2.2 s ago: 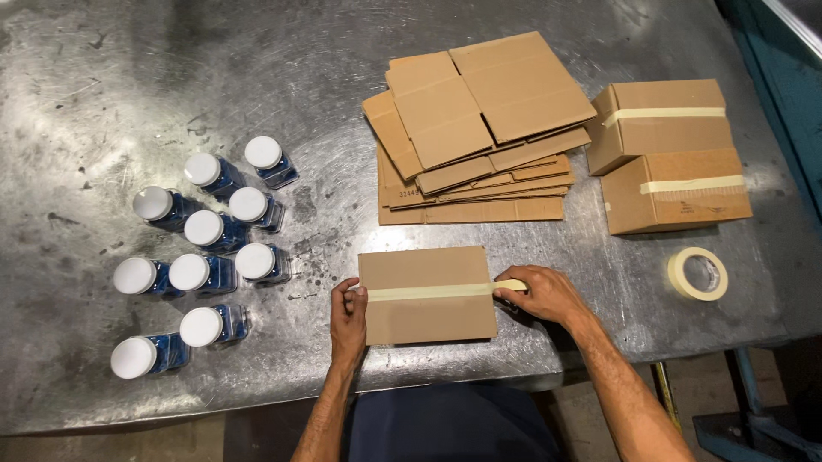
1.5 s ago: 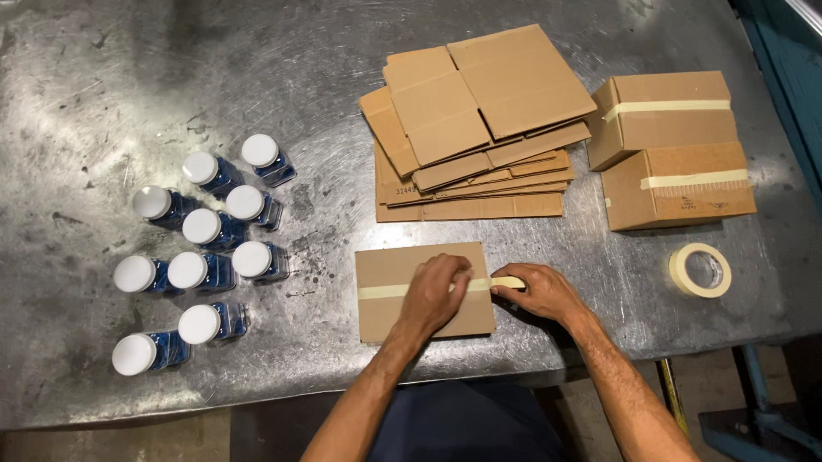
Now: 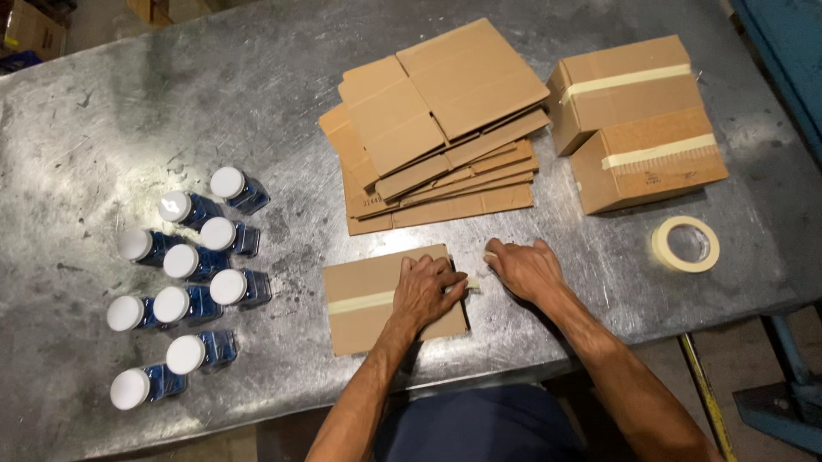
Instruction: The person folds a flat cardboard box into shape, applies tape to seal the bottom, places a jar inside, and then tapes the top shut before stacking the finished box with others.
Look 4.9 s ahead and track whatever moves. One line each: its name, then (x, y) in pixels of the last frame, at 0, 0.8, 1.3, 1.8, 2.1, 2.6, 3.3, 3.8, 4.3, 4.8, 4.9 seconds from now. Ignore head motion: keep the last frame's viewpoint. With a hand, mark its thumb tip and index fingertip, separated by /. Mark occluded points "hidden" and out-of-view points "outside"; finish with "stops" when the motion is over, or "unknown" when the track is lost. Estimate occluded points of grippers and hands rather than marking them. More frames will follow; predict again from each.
taped cardboard box: (394, 299) (396, 295) (392, 297) (387, 299) (392, 299) (433, 260) outside (599, 20) (603, 10) stops
masking tape roll: (498, 261) (579, 263) stops
left hand: (466, 281)/(463, 279) (466, 282)/(461, 231) (372, 271)/(370, 250) (336, 303)/(334, 299) (336, 302)/(341, 300) (374, 286)/(371, 260) outside (560, 27)/(537, 30) (552, 24)/(539, 12) (378, 140)/(366, 156) (379, 140)/(358, 150)
right hand: (489, 257)/(497, 257) (549, 284)/(558, 276) (534, 278)/(551, 279) (447, 296)/(455, 281) (448, 294)/(452, 286) (496, 279)/(503, 247) outside (671, 22)/(672, 20) (661, 4)/outside (512, 81)/(521, 60) (514, 82)/(525, 57)

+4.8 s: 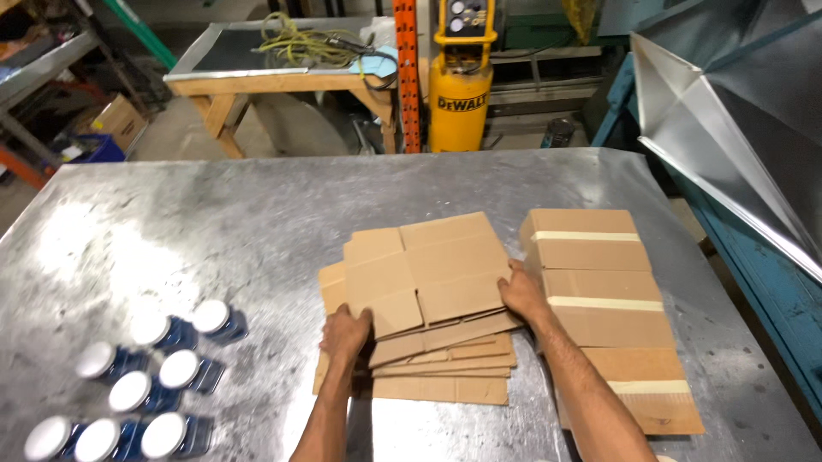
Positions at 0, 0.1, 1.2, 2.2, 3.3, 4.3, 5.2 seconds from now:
foldable cardboard box: (430, 272) (432, 277) outside outside outside outside outside
left hand: (367, 310)/(353, 319) (369, 306)/(348, 308) outside outside outside/(270, 461) outside outside/(255, 445)
right hand: (501, 278)/(511, 260) (502, 281)/(514, 260) outside outside/(442, 443) outside outside outside

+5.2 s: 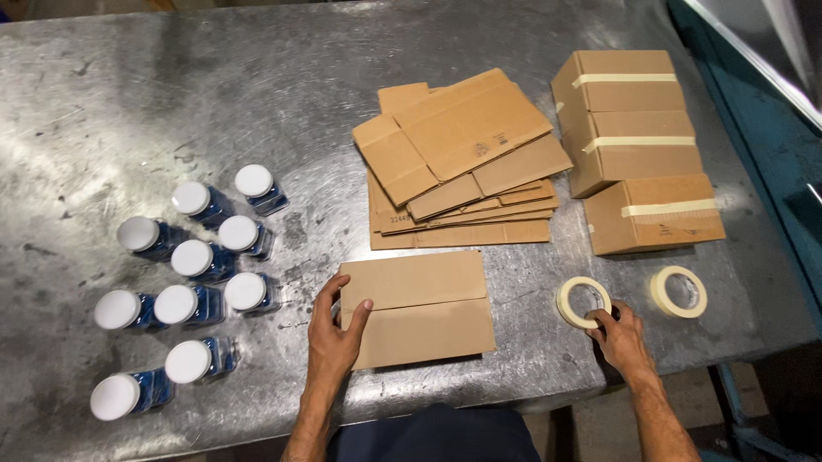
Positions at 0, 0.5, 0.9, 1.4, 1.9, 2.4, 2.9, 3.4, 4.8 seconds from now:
masking tape roll: (584, 303) (540, 246) (468, 244) (455, 243) (433, 259) (428, 264) (428, 263) (422, 270) (403, 308)
left hand: (365, 305)/(348, 280) (365, 305)/(349, 279) (369, 305)/(349, 279) (370, 302)/(350, 276) (376, 242)/(378, 237) (381, 247)/(375, 244) (382, 257)/(384, 231) (372, 276)/(373, 267) (318, 317)/(326, 322)
right hand: (590, 332)/(589, 317) (531, 267)/(557, 247) (470, 267)/(482, 249) (471, 259)/(474, 244) (455, 270)/(454, 251) (448, 272)/(448, 257) (449, 274)/(450, 255) (449, 277)/(449, 260) (426, 315)/(426, 297)

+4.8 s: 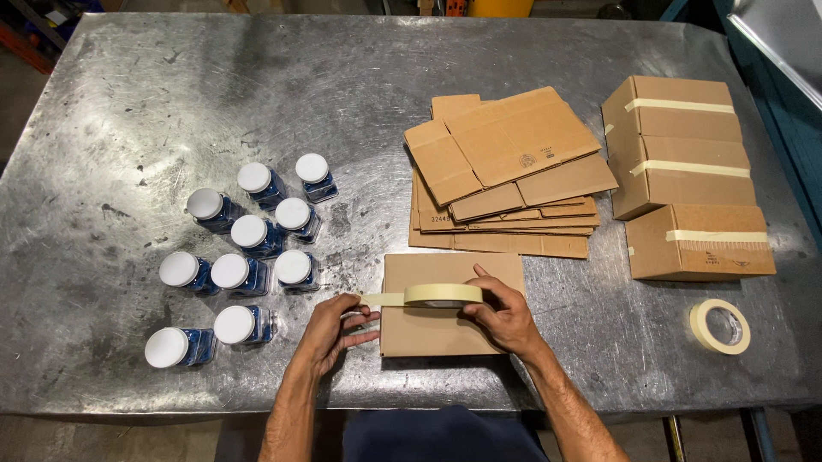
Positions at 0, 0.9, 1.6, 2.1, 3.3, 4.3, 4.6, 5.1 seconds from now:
masking tape roll: (443, 296) (458, 293) (456, 296) (530, 300) (544, 304) stops
left hand: (361, 297)/(366, 304) (367, 299)/(371, 305) (398, 295)/(382, 302) (398, 297)/(381, 304) (388, 291)/(382, 297) (477, 296)/(468, 293) (486, 309)/(493, 301) (426, 319)/(433, 299)
right hand: (464, 308)/(464, 291) (481, 308)/(473, 286) (465, 310)/(466, 292) (523, 308)/(526, 288) (529, 313)/(529, 299) stops

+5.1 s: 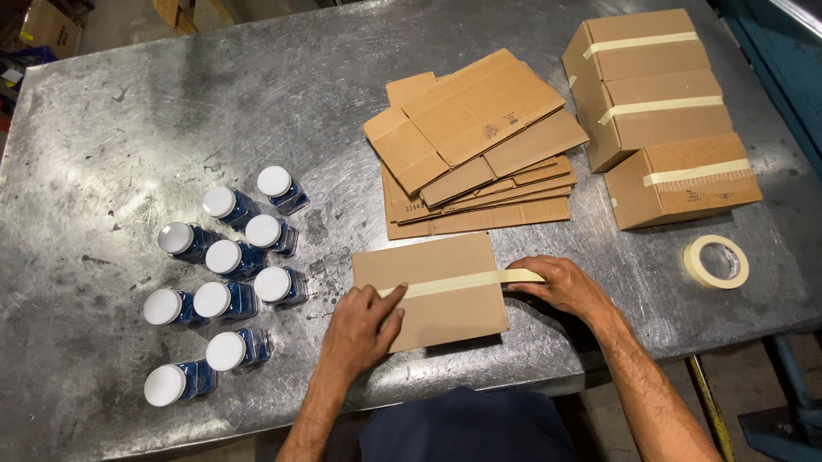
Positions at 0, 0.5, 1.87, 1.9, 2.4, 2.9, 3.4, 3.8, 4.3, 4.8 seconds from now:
masking tape roll: (523, 277) (533, 276) (569, 264) (572, 270) (633, 294) stops
foldable cardboard box: (430, 291) (429, 292) (436, 299) (435, 302) (436, 303) (444, 304) (437, 303) (437, 299) (438, 262) (434, 291)
left hand: (402, 314)/(407, 293) (491, 269)/(486, 256) (515, 280)/(500, 243) (513, 281)/(499, 227) (501, 277)/(509, 221) (402, 279)/(409, 256) (371, 302)/(366, 311) (361, 308)/(370, 329) (354, 295)/(349, 260) (349, 312)/(352, 291)
right hand: (512, 288)/(506, 273) (519, 278)/(511, 265) (560, 265)/(564, 263) (567, 266)/(573, 264) (615, 318)/(607, 296) (591, 289)/(592, 280) (495, 278)/(509, 270) (511, 270)/(497, 283) (513, 285)/(510, 239) (519, 282)/(511, 268)

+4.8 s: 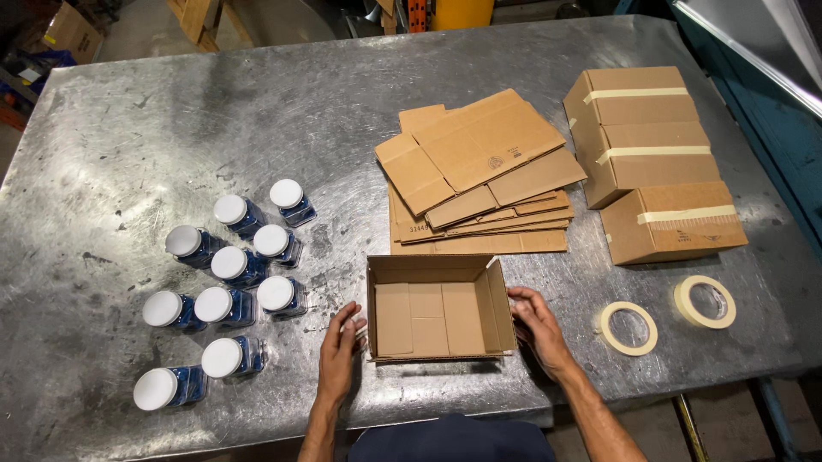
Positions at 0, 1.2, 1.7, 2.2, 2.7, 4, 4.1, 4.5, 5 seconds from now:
blue jar with white lid: (283, 295) (283, 295) (283, 295) (286, 295) (298, 273) (436, 314) stops
left hand: (350, 325)/(354, 305) (405, 383)/(362, 323) (403, 388)/(362, 321) (297, 314)/(279, 273) (305, 278)/(278, 247) (446, 332)/(440, 296) (445, 329)/(439, 294) (330, 273)/(339, 261) (393, 298)/(362, 240)
right hand: (519, 306)/(510, 292) (487, 280)/(476, 253) (489, 280)/(477, 252) (493, 279)/(483, 245) (520, 288)/(516, 286) (521, 291)/(516, 292) (520, 291)/(514, 291) (542, 296)/(533, 284) (492, 332)/(487, 310)

